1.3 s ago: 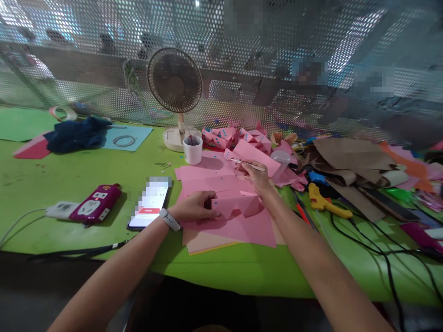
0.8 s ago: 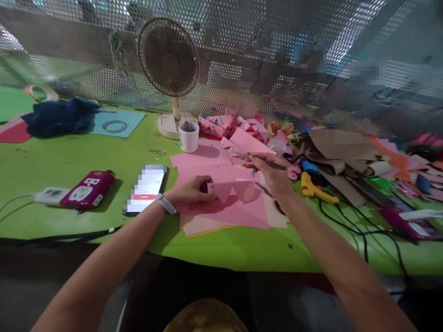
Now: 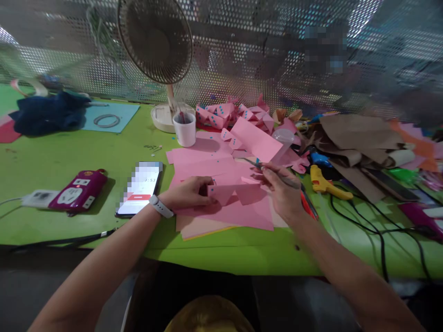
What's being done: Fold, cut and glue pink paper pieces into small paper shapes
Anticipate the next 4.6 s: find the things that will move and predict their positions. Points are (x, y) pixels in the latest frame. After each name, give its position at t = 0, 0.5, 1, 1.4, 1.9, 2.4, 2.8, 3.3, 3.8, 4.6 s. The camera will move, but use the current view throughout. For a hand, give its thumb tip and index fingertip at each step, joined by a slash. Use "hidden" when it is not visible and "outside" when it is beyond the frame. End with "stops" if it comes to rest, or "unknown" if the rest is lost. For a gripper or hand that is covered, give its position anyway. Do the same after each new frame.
metal tweezers: (270, 171) (260, 155) (246, 158) (243, 168) (241, 169) stops
folded pink paper piece with blue dot: (233, 194) (235, 200) (236, 202) stops
left hand: (217, 202)/(214, 194) (218, 209)/(213, 200) stops
right hand: (264, 170)/(261, 165) (251, 147)/(249, 151) (234, 158)/(232, 160) (230, 168)/(232, 169) (229, 170)/(232, 169) stops

